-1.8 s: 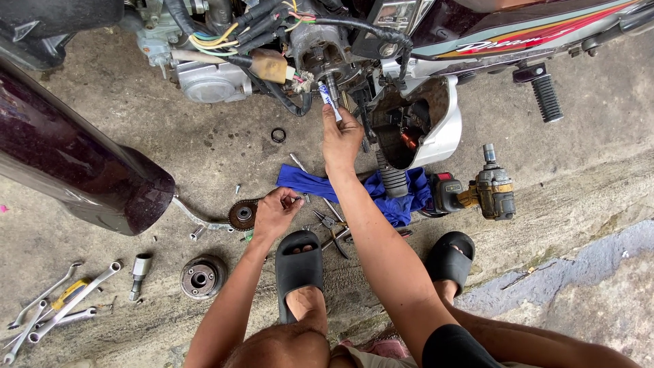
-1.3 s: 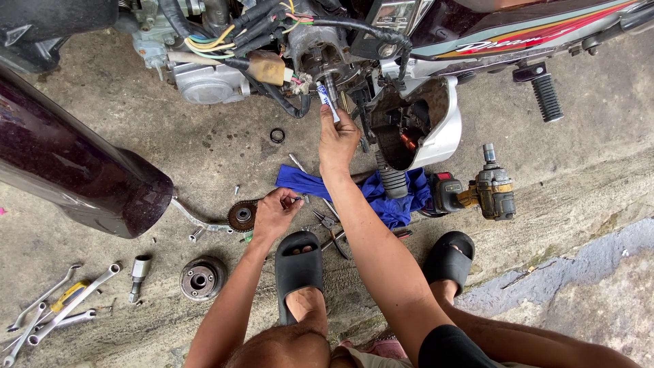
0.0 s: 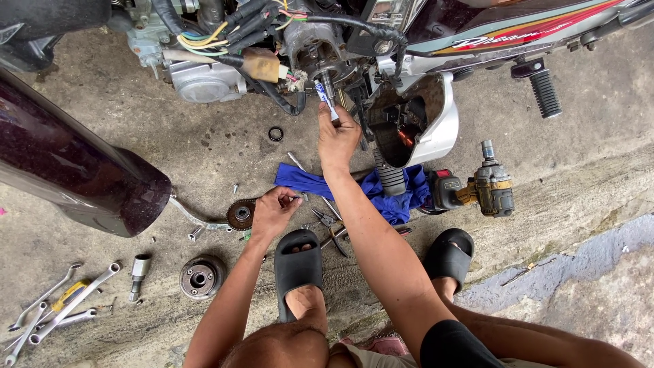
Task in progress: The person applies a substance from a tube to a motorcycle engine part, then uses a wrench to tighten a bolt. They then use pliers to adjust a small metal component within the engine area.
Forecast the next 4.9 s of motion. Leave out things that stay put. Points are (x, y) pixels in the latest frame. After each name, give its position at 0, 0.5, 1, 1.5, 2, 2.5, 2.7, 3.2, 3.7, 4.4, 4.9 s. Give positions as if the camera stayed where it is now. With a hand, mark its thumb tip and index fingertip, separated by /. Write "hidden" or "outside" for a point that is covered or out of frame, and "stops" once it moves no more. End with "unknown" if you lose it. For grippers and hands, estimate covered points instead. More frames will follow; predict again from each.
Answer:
small white and blue tube: (326, 100) (327, 100) (328, 100) (329, 99) (322, 103) (324, 110) (325, 114) (324, 115) (332, 108) (336, 101) (336, 98)
small dark blue tube cap: (294, 197) (295, 198) (294, 197) (293, 199) (295, 198) (295, 198) (296, 197) (296, 196) (295, 196) (299, 196) (329, 229)
left hand: (301, 201)/(297, 197) (301, 200)/(297, 198) (300, 202)/(296, 199) (301, 203)/(296, 200) (301, 201)/(296, 198) (301, 201)/(296, 198) (301, 200)/(296, 198) (301, 200)/(297, 198) (301, 200)/(297, 198) (303, 202)/(299, 199) (335, 231)/(330, 228)
right hand: (322, 105)/(320, 105) (323, 107)/(321, 106) (325, 104)/(323, 103) (324, 106)/(325, 101) (320, 116)/(320, 110) (325, 122)/(328, 119) (324, 124)/(325, 123) (328, 127)/(331, 124) (334, 119)/(339, 115) (340, 111)/(341, 107) (340, 109)/(340, 106)

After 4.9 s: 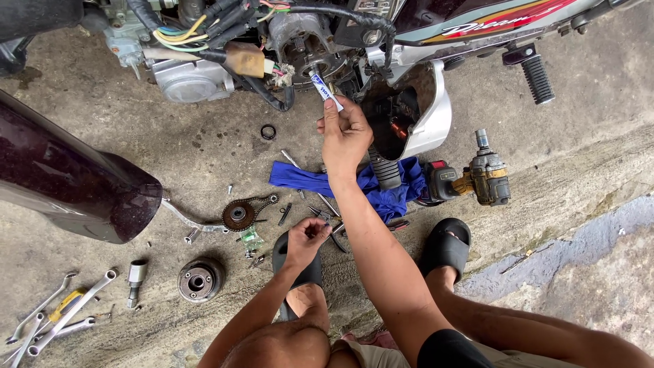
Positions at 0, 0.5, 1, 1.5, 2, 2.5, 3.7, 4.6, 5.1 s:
right hand: (329, 102)/(330, 99) (335, 102)/(336, 98) (333, 100)/(333, 98) (328, 95)/(328, 93) (323, 95)/(323, 93) (322, 94)/(322, 92) (322, 94)/(322, 92) (321, 96)/(321, 94) (314, 100)/(313, 100)

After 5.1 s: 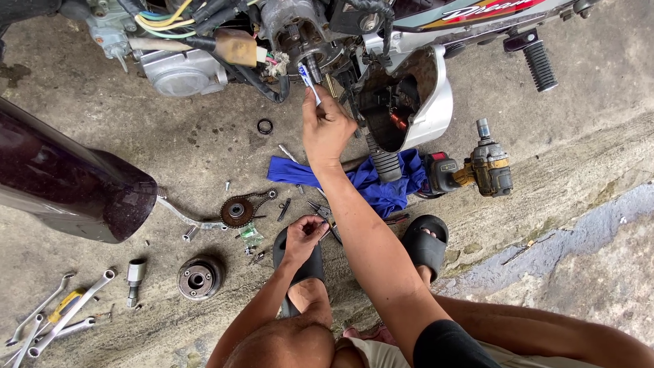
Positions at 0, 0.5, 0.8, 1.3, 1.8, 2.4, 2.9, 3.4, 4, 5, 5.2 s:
right hand: (308, 90)/(308, 90) (311, 88)/(310, 86) (314, 85)/(312, 84) (304, 80)/(310, 70) (308, 77)/(311, 70) (307, 77)/(310, 69) (303, 77)/(309, 72) (304, 77)/(309, 73) (305, 92)/(303, 84) (314, 87)/(319, 87) (318, 89)/(324, 88)

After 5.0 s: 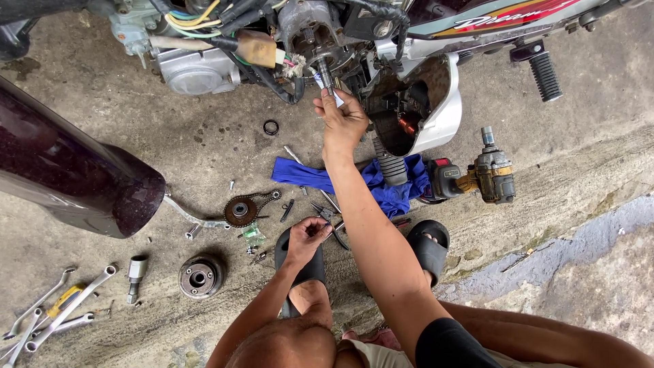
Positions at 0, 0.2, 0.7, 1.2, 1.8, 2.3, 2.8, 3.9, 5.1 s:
small white and blue tube: (326, 88) (331, 91) (337, 91) (335, 94) (334, 97) (335, 96) (340, 89) (337, 84) (341, 83)
right hand: (324, 90)/(330, 89) (328, 91)/(334, 91) (330, 90)/(335, 87) (326, 91)/(333, 90) (323, 86)/(331, 84) (326, 87)/(331, 87) (336, 88)/(337, 80) (337, 88)/(338, 80) (338, 81)/(340, 75)

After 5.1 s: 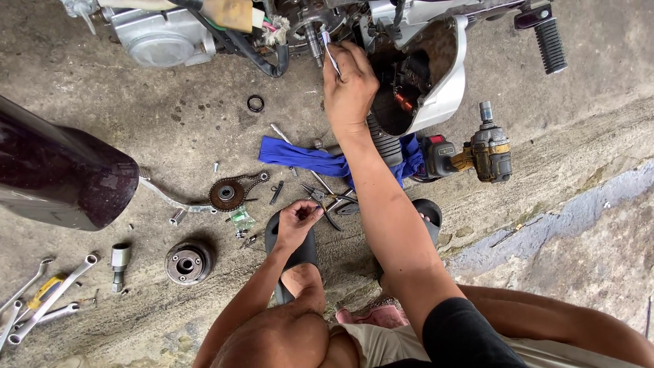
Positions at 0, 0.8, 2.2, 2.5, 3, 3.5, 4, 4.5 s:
small white and blue tube: (331, 56) (315, 73) (301, 130) stops
small dark blue tube cap: (318, 208) (317, 207) (250, 133) hidden hidden hidden (298, 74) (298, 75)
thin metal ring: hidden hidden (312, 93) (319, 60) (314, 56) (310, 47) (309, 36) (307, 33)
left hand: (321, 212)/(318, 209) (321, 212)/(318, 208) (253, 137)/(245, 136) (270, 125)/(279, 116) (284, 78)/(303, 62) (290, 81)/(300, 43) (302, 75)/(299, 34) (301, 78)/(297, 37)
right hand: (327, 53)/(329, 47) (304, 73)/(306, 77) (324, 101)/(318, 93) (324, 67)/(327, 57) (324, 51)/(324, 47) (319, 51)/(319, 47) (316, 54)/(319, 42) (315, 53)/(317, 39)

